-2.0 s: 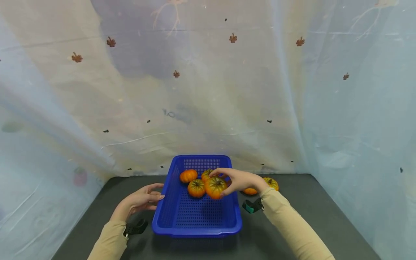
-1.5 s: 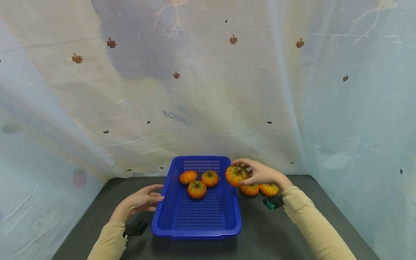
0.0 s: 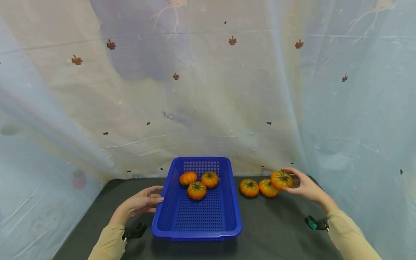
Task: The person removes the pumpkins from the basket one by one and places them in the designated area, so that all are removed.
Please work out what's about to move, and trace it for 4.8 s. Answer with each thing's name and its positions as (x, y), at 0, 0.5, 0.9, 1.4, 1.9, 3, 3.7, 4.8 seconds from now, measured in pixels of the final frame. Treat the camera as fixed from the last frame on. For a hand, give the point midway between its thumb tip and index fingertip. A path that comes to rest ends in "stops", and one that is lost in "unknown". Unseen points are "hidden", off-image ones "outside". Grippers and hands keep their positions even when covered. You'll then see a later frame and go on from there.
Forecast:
small orange pumpkin: (282, 181) (289, 185) (291, 186) stops
right hand: (280, 180) (287, 184) (289, 185) (289, 187) (288, 188) (293, 185) (279, 171) (231, 167)

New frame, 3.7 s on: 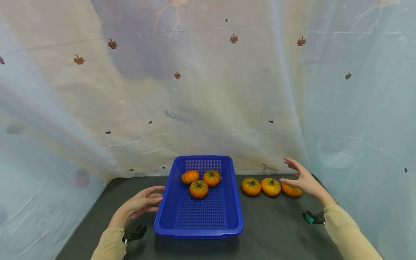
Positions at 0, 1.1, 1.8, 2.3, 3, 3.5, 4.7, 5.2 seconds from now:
small orange pumpkin: (199, 189) (199, 189) (199, 189) (199, 189) (199, 189) (199, 189) (199, 203) (199, 204)
right hand: (281, 169) (232, 165) (208, 170) (200, 174) (195, 184) (194, 187) (194, 200) (195, 204)

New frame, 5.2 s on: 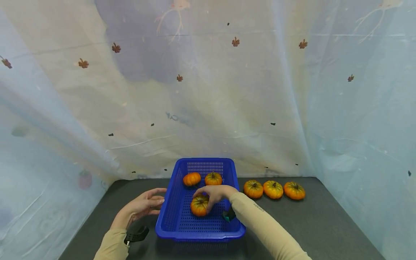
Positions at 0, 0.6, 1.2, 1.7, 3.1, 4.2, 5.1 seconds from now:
small orange pumpkin: (201, 206) (202, 201) (214, 192) (232, 188) (263, 202) (262, 213) (259, 214)
right hand: (197, 206) (199, 199) (210, 191) (230, 187) (260, 201) (259, 212) (261, 200)

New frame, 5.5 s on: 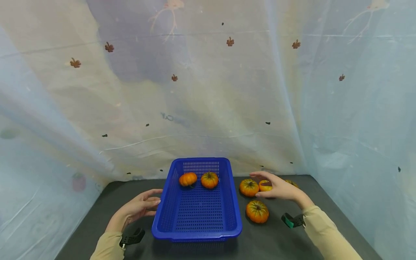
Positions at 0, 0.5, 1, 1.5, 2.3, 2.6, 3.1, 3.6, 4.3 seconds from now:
small orange pumpkin: (209, 181) (209, 181) (209, 181) (209, 181) (209, 181) (209, 181) (209, 181) (208, 181) (202, 189)
right hand: (251, 185) (234, 174) (219, 172) (212, 172) (204, 173) (201, 175) (201, 175) (202, 178) (200, 187)

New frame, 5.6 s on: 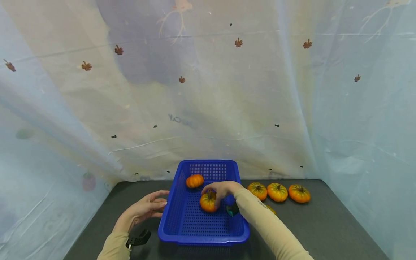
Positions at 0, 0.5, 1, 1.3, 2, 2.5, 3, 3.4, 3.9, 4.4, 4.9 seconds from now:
small orange pumpkin: (209, 202) (209, 204) (210, 198) (213, 192) (227, 183) (243, 181) (264, 186) (278, 195) (290, 207) (292, 214) (291, 217)
right hand: (205, 202) (205, 203) (206, 198) (209, 193) (223, 182) (239, 179) (260, 186) (274, 194) (287, 204) (289, 212) (287, 214)

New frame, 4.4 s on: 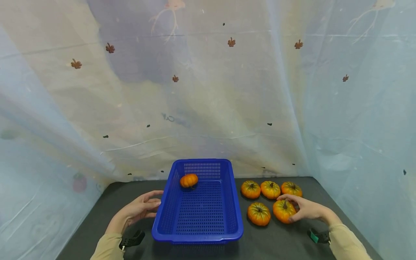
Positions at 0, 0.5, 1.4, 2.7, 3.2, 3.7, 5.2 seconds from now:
right hand: (282, 209) (280, 211) (281, 208) (250, 181) (226, 177) (208, 177) (188, 183)

